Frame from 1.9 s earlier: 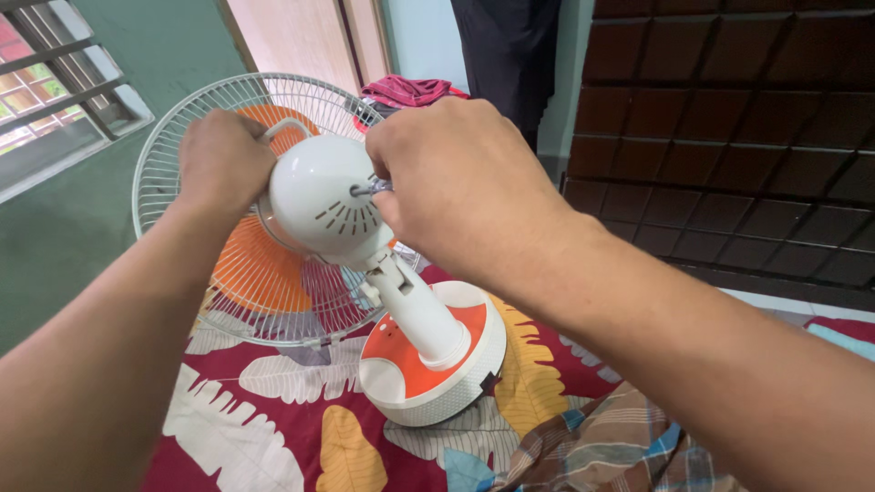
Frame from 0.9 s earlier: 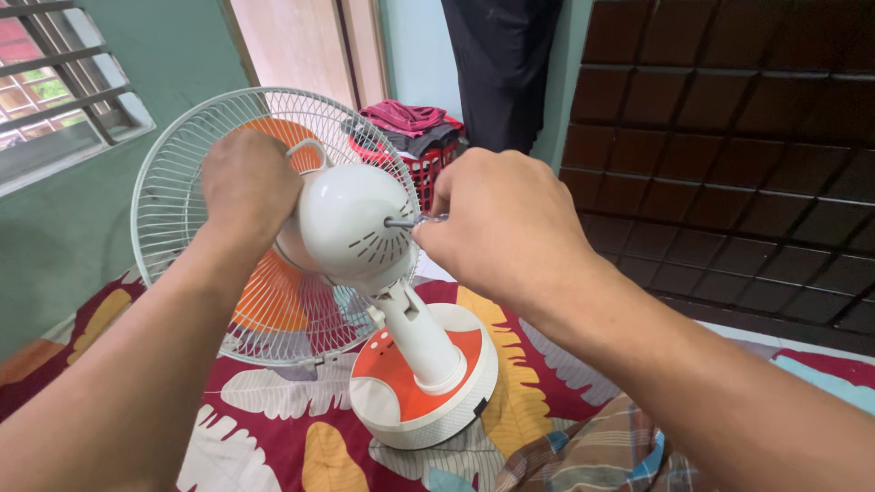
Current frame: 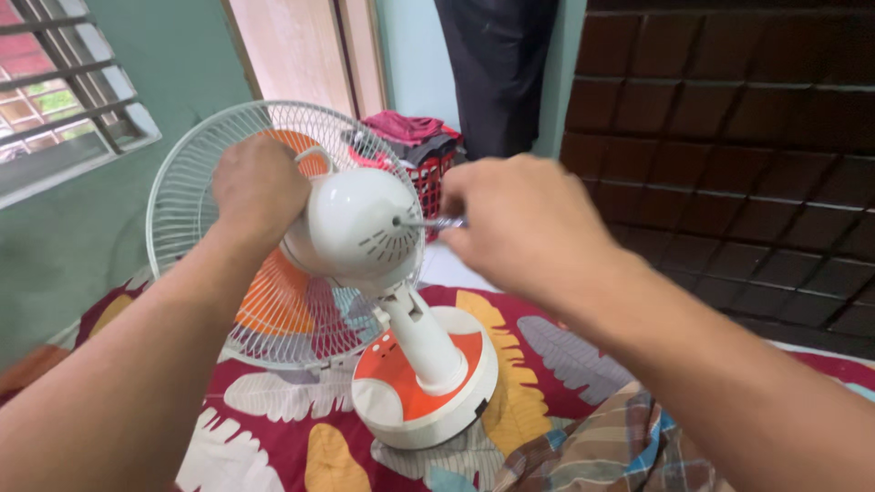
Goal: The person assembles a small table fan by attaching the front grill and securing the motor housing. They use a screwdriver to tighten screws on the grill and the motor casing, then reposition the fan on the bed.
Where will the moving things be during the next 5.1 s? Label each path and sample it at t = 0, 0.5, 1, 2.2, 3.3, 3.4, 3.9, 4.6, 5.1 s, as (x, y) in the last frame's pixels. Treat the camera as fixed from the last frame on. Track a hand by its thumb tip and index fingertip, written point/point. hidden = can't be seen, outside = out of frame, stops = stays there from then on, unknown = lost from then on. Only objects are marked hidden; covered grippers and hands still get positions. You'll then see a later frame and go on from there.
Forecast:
screwdriver with clear handle: (448, 223) (451, 224) (433, 224) (426, 224) (425, 219) (421, 221) (415, 222) (450, 219) (441, 217)
left hand: (286, 172)/(288, 170) (299, 160)/(278, 174) (300, 163)/(280, 176) (296, 161)/(280, 176) (300, 164)/(285, 179) (302, 164)/(285, 180) stops
right hand: (448, 234)/(455, 214) (446, 224)/(451, 216) (422, 225)/(417, 209) (424, 233)/(426, 207) (435, 229)/(427, 208) (435, 228)/(425, 208) (422, 212)/(437, 229) (456, 225)/(440, 202) (447, 226)/(433, 201)

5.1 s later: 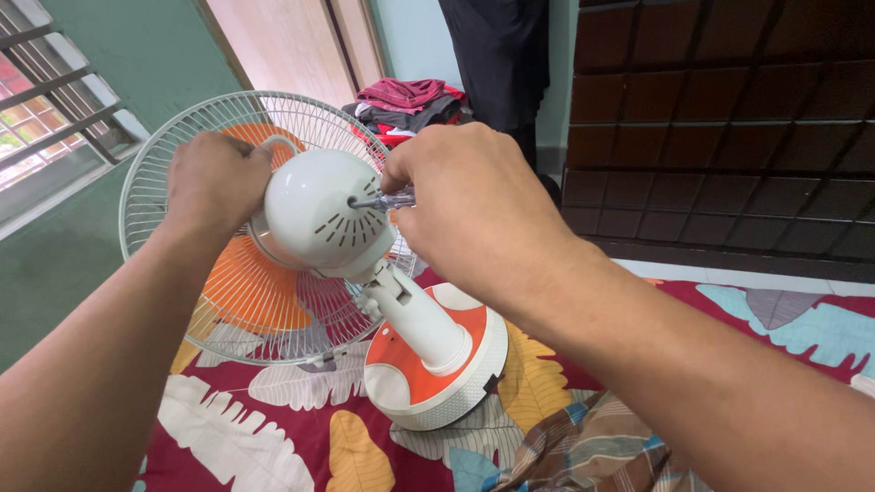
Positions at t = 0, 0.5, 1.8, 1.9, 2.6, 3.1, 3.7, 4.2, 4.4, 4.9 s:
white and orange table fan: (324, 253) (327, 255) (332, 257) (333, 258) (340, 249) (315, 266) (383, 245) (434, 223) (429, 232) (389, 217)
screwdriver with clear handle: (398, 200) (387, 204) (391, 209) (398, 210) (507, 293) (483, 269) (478, 252) (516, 249) (530, 247) (566, 244)
left hand: (268, 147)/(256, 163) (277, 145)/(257, 166) (273, 150)/(254, 166) (271, 151)/(255, 166) (447, 361)/(411, 324) (480, 269)/(444, 275) (391, 320)/(384, 336) (414, 329)/(425, 343) (408, 339)/(418, 356) (401, 362)/(411, 375)
right hand: (406, 210)/(387, 182) (393, 187)/(419, 209) (397, 201)/(414, 220) (398, 199)/(416, 225) (487, 294)/(498, 308) (448, 297)/(468, 269) (450, 254)/(478, 262) (465, 230)/(468, 240) (473, 219)/(469, 233) (551, 208)/(544, 225)

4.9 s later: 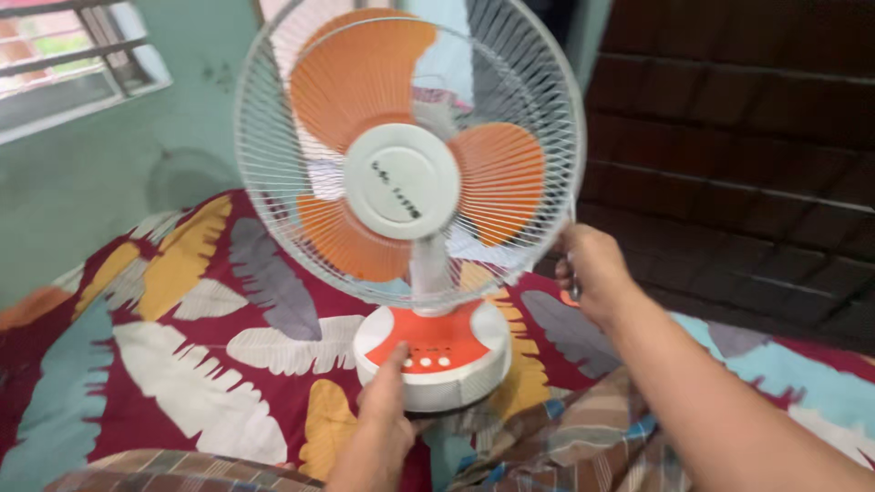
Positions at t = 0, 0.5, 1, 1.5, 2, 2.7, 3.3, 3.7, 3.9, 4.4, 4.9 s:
white and orange table fan: (414, 212) (432, 226) (446, 198) (443, 207) (445, 207) (435, 207) (439, 207) (437, 208) (438, 209) (437, 221) (428, 258)
screwdriver with clear handle: (571, 262) (534, 402) (526, 390) (526, 393) (520, 409) (510, 419) (506, 422) (505, 425) (505, 425) (548, 374) (598, 314)
left hand: (406, 347)/(407, 364) (427, 365)/(432, 374) (440, 351)/(405, 381) (429, 357)/(439, 360) (438, 355)/(412, 380) (451, 359)/(380, 406) (442, 356)/(381, 403) (450, 360)/(379, 402) (439, 358)/(380, 399) (412, 360)/(378, 412) (303, 382)/(326, 356)
right hand: (564, 228)/(554, 242) (505, 336)/(500, 353) (496, 325)/(498, 339) (496, 329)/(497, 342) (486, 340)/(487, 355) (474, 353)/(497, 364) (474, 352)/(484, 368) (473, 354)/(490, 372) (474, 353)/(483, 375) (504, 331)/(511, 358) (562, 319)/(594, 289)

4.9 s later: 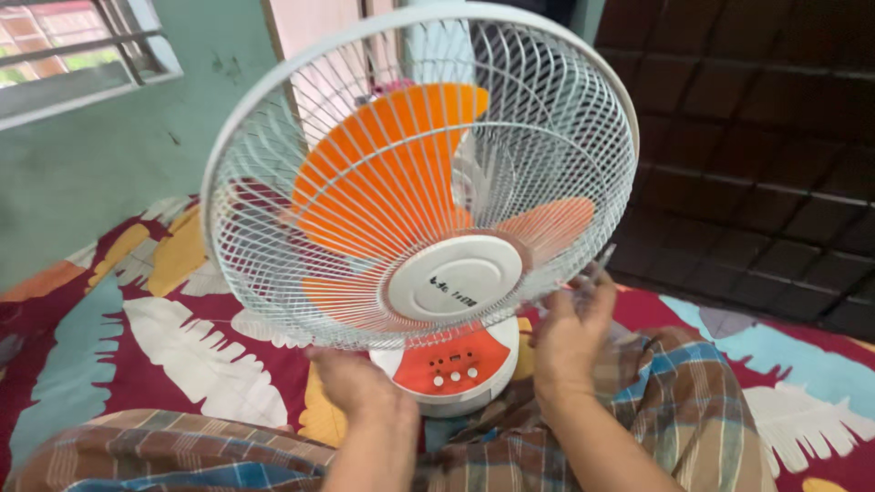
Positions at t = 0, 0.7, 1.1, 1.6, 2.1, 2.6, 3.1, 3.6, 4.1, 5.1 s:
white and orange table fan: (431, 225) (423, 236) (421, 199) (426, 172) (437, 174) (419, 172) (401, 206) (397, 214) (391, 204) (377, 206)
screwdriver with clear handle: (591, 280) (588, 151) (534, 99) (564, 50) (516, 259) (487, 268) (490, 321) (487, 314) (512, 307) (487, 73)
left hand: (311, 339)/(332, 319) (399, 142)/(267, 30) (386, 66)/outside (345, 54)/(310, 14) (296, 73)/(292, 95) (270, 176)/(304, 177) (246, 202)/(293, 216) (360, 299)/(362, 293) (283, 294)/(303, 288) (342, 299)/(302, 288)
right hand: (556, 284)/(588, 258) (501, 168)/(576, 66) (455, 124)/(524, 14) (505, 63)/outside (532, 215)/(512, 233) (536, 210)/(482, 224) (534, 250)/(478, 273) (504, 247)/(475, 278) (510, 264)/(502, 278) (436, 123)/(467, 49)

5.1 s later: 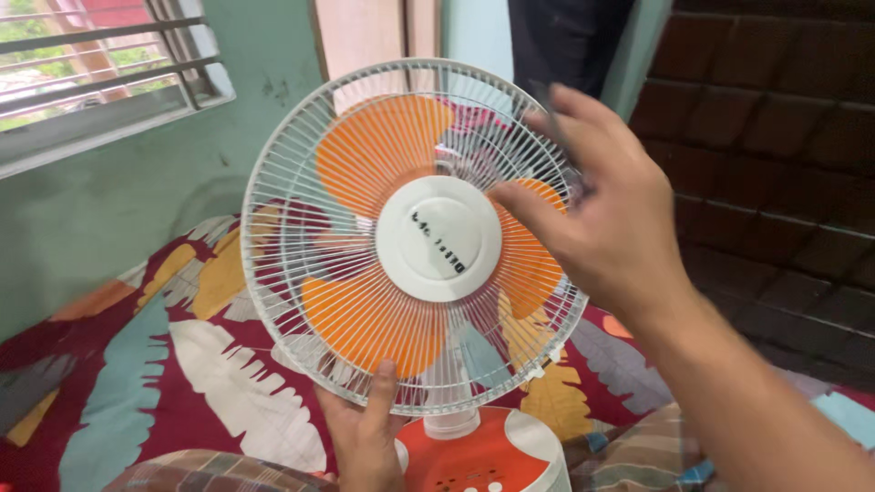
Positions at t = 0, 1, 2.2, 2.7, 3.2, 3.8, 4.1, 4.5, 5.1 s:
white and orange table fan: (431, 273) (408, 309) (442, 273) (464, 288) (436, 283) (413, 243) (401, 262) (412, 252) (411, 248)
screwdriver with clear handle: (565, 150) (452, 310) (463, 436) (633, 226) (611, 264) (585, 232) (586, 212) (558, 116) (563, 121)
left hand: (386, 363)/(344, 343) (421, 342)/(368, 314) (356, 147)/(287, 151) (341, 170)/(319, 168) (293, 220)/(308, 225) (303, 255)/(286, 208) (287, 251)/(323, 254) (381, 275)/(399, 280) (383, 274)/(400, 274)
right hand: (504, 201)/(543, 123) (438, 321)/(451, 318) (456, 453)/(468, 413) (579, 219)/(615, 185) (574, 241)/(571, 263) (541, 224)/(547, 195) (526, 225)/(579, 166) (488, 191)/(530, 69) (497, 181)/(552, 44)

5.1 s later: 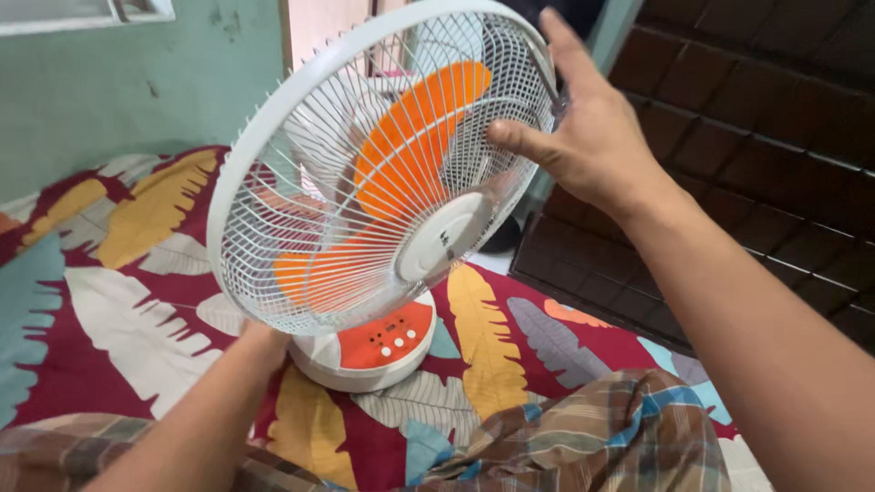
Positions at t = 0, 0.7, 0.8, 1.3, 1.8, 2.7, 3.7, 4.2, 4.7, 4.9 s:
white and orange table fan: (383, 212) (398, 223) (400, 216) (415, 226) (408, 221) (399, 227) (430, 285) (411, 294) (419, 292) (425, 299)
screwdriver with clear handle: (555, 93) (537, 206) (561, 205) (539, 220) (611, 73) (360, 108) (487, 342) (433, 291) (434, 319) (446, 338)
left hand: (347, 239)/(364, 243) (368, 255)/(333, 252) (371, 262)/(326, 260) (381, 283)/(351, 263) (375, 284)/(363, 268) (373, 303)/(337, 276) (417, 318)/(383, 308) (399, 338)/(362, 311) (360, 313)/(378, 316) (383, 329)/(392, 315)
right hand: (484, 145)/(552, 13) (487, 204)/(505, 171) (514, 187)/(510, 172) (474, 230)/(539, 183) (522, 101)/(563, 46) (416, 122)/(420, 120) (464, 372)/(456, 352) (402, 308)/(398, 292) (395, 325)/(397, 319) (406, 334)/(408, 338)

